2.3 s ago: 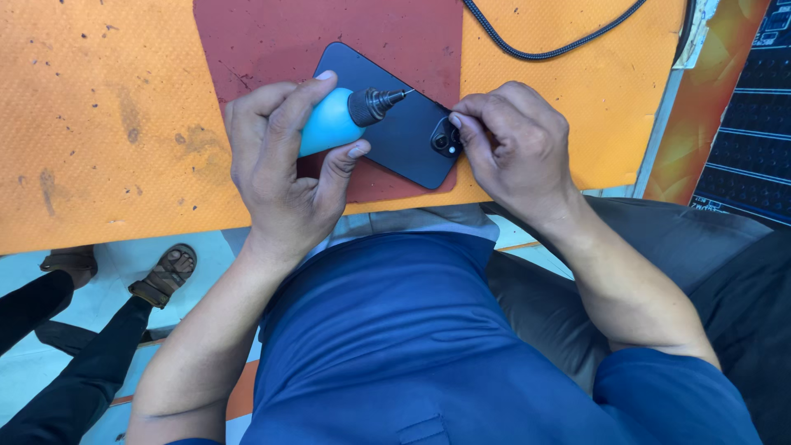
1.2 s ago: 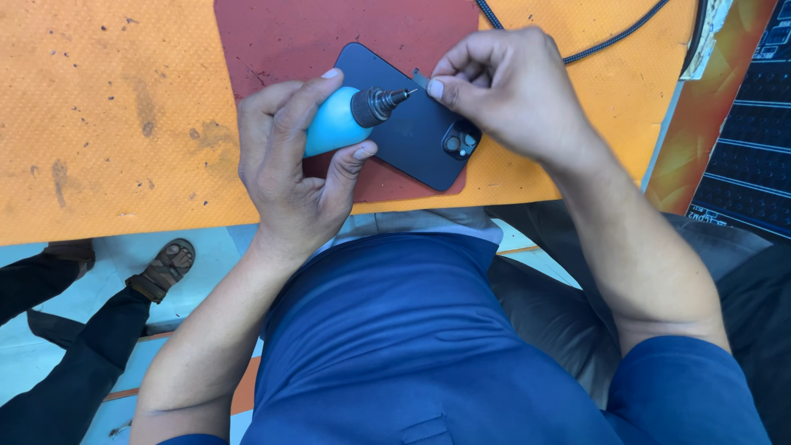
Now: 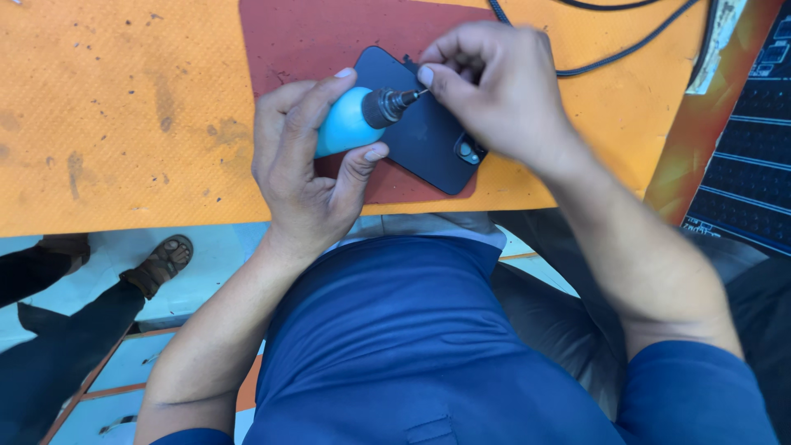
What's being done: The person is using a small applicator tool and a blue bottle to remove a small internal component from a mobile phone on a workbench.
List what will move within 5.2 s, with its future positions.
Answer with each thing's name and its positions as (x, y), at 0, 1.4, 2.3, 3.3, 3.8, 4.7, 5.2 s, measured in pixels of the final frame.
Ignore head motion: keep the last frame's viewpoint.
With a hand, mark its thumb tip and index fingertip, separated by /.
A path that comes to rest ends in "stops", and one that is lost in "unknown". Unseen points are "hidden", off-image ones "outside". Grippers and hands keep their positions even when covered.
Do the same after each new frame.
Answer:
blue squeeze bottle with black nozzle: (355, 119) (335, 71) (219, 48) outside stops
dark blue iPhone: (420, 130) (420, 130) (420, 130) (420, 130) (420, 127) (409, 114) (412, 115)
small thin metal blade: (413, 67) (391, 47) (398, 38) (395, 37) (396, 42) (394, 31) (392, 29)
left hand: (394, 149)/(345, 87) (305, 99)/(321, 46) (278, 68)/(179, 19) (194, 63)/outside (348, 138)/(327, 93) (344, 122)/(324, 76) (344, 122)/(324, 80)
right hand: (422, 67)/(427, 60) (403, 47)/(408, 42) (401, 43)/(416, 46) (404, 45)/(427, 46) (413, 42)/(425, 37) (406, 33)/(427, 29) (404, 34)/(424, 29)

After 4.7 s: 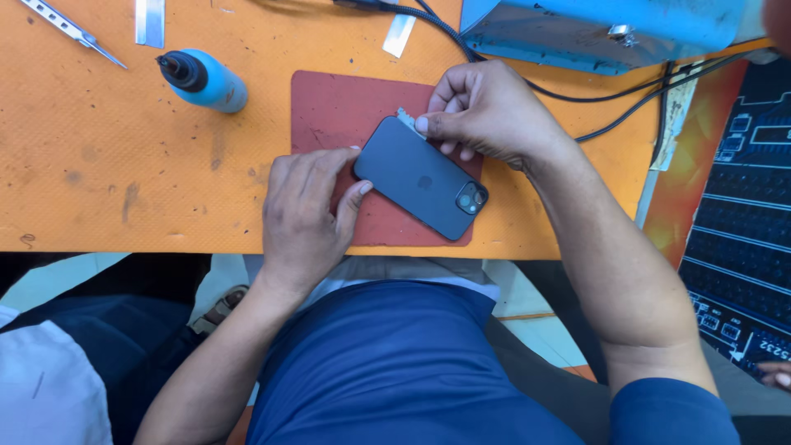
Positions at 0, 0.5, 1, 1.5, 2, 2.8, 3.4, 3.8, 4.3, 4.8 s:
dark blue iPhone: (420, 178) (422, 180) (423, 179) (424, 181) (408, 170) (403, 185) (397, 174) (412, 175) (401, 184) (403, 185)
small thin metal blade: (409, 121) (408, 120) (407, 118) (408, 119) (403, 113) (424, 128) (490, 157) (491, 159) (459, 163) (458, 159)
left hand: (368, 185)/(356, 149) (368, 185)/(355, 152) (364, 184)/(351, 147) (361, 184)/(346, 148) (362, 179)/(350, 146) (367, 235)/(353, 200) (441, 231)/(403, 162) (406, 236)/(416, 165) (381, 234)/(376, 168) (387, 235)/(378, 171)
right hand: (419, 123)/(434, 121) (417, 123)/(433, 121) (417, 121)/(434, 122) (417, 122)/(436, 124) (415, 124)/(423, 118) (435, 142)/(444, 136) (491, 171)/(486, 173) (491, 175)/(491, 160) (468, 174)/(470, 162) (468, 171)/(468, 160)

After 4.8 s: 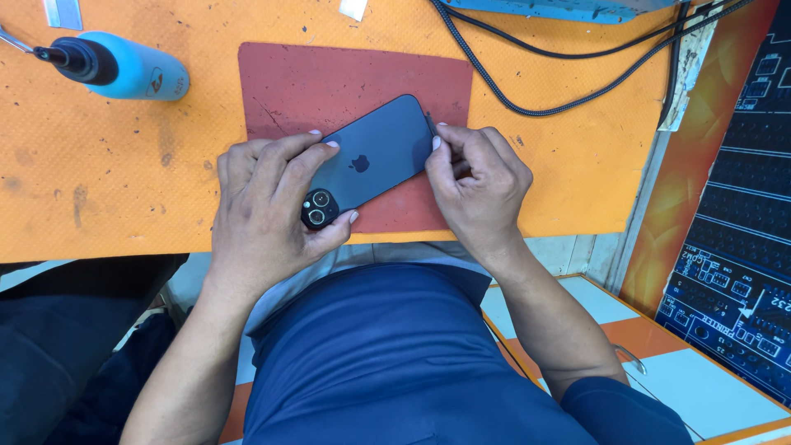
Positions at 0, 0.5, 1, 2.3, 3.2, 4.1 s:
blue squeeze bottle with black nozzle: (124, 67) (124, 67) (124, 67) (124, 67) (124, 67) (111, 50)
dark blue iPhone: (366, 161) (366, 162) (365, 161) (364, 162) (364, 161) (387, 163)
small thin metal blade: (431, 126) (433, 127) (432, 128) (427, 122) (425, 105) (425, 109)
left hand: (351, 218)/(333, 148) (350, 220)/(332, 150) (349, 219)/(331, 150) (351, 222)/(330, 173) (350, 218)/(326, 156) (174, 82)/(85, 5)
right hand: (443, 140)/(442, 127) (443, 141)/(442, 131) (443, 142)/(442, 132) (437, 132)/(433, 125) (433, 112)/(434, 103) (432, 114)/(432, 107)

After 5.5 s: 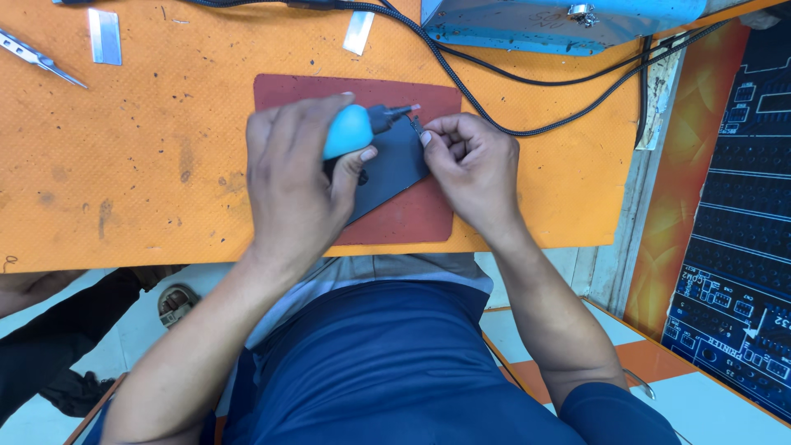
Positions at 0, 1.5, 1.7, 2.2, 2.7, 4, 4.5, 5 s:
blue squeeze bottle with black nozzle: (351, 130) (350, 149) (352, 149) (352, 150) (354, 151) (349, 148) (350, 150) (314, 105)
small thin metal blade: (417, 126) (416, 120) (419, 122) (419, 122) (420, 125) (427, 136) stops
left hand: (370, 149)/(347, 96) (385, 164)/(344, 114) (387, 167)/(347, 117) (387, 168)/(346, 119) (387, 167)/(346, 120) (384, 161)/(339, 115) (385, 164)/(342, 117) (354, 120)/(301, 84)

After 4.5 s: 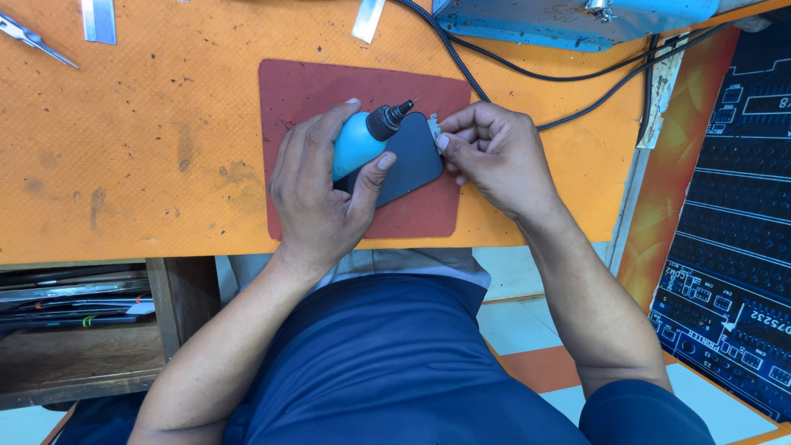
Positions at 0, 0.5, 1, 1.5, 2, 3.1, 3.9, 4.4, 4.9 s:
blue squeeze bottle with black nozzle: (360, 140) (323, 93) stops
dark blue iPhone: (399, 167) (399, 167) (382, 165) stops
small thin metal blade: (435, 129) (436, 127) (436, 132) (440, 141) stops
left hand: (395, 155)/(353, 104) (363, 109)/(312, 69) (395, 208)/(371, 147) (396, 201)/(370, 149) stops
right hand: (442, 139)/(440, 134) (443, 137)/(442, 131) (441, 144)/(441, 131) (448, 155)/(445, 140) (454, 149)/(451, 144) (451, 146)/(451, 144) (453, 149)/(449, 143) (450, 152)/(448, 148) (455, 151)/(465, 151)

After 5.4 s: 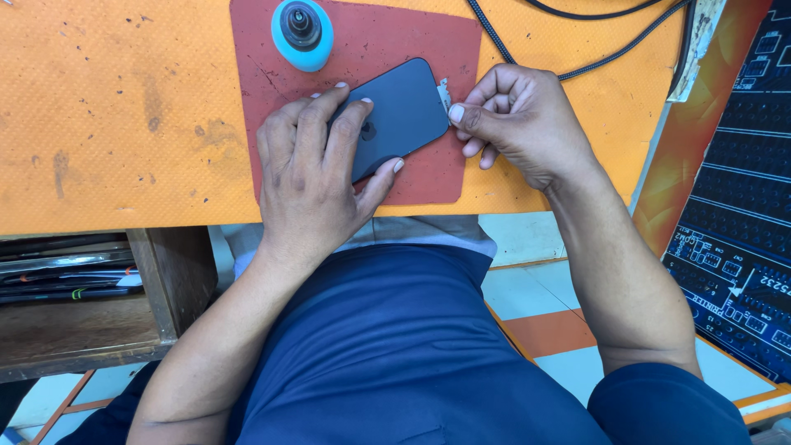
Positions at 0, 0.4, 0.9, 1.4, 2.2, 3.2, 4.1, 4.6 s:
dark blue iPhone: (379, 124) (379, 125) (380, 127) (379, 127) (379, 126) (375, 151) (382, 145) (369, 142)
small thin metal blade: (445, 95) (446, 98) (438, 88) (439, 81) (435, 79) (465, 127) (411, 109) (373, 97)
left hand: (391, 166)/(363, 104) (391, 167)/(363, 103) (393, 172)/(365, 113) (393, 172)/(364, 111) (393, 177)/(364, 107) (364, 202)/(318, 131) (369, 191)/(320, 108) (357, 182)/(311, 108)
right hand: (456, 111)/(468, 110) (454, 112)/(457, 110) (449, 102)/(449, 92) (449, 94)/(456, 86) (445, 87)/(445, 83) (477, 132)/(480, 132) (494, 131)/(496, 142) (394, 101)/(386, 89)

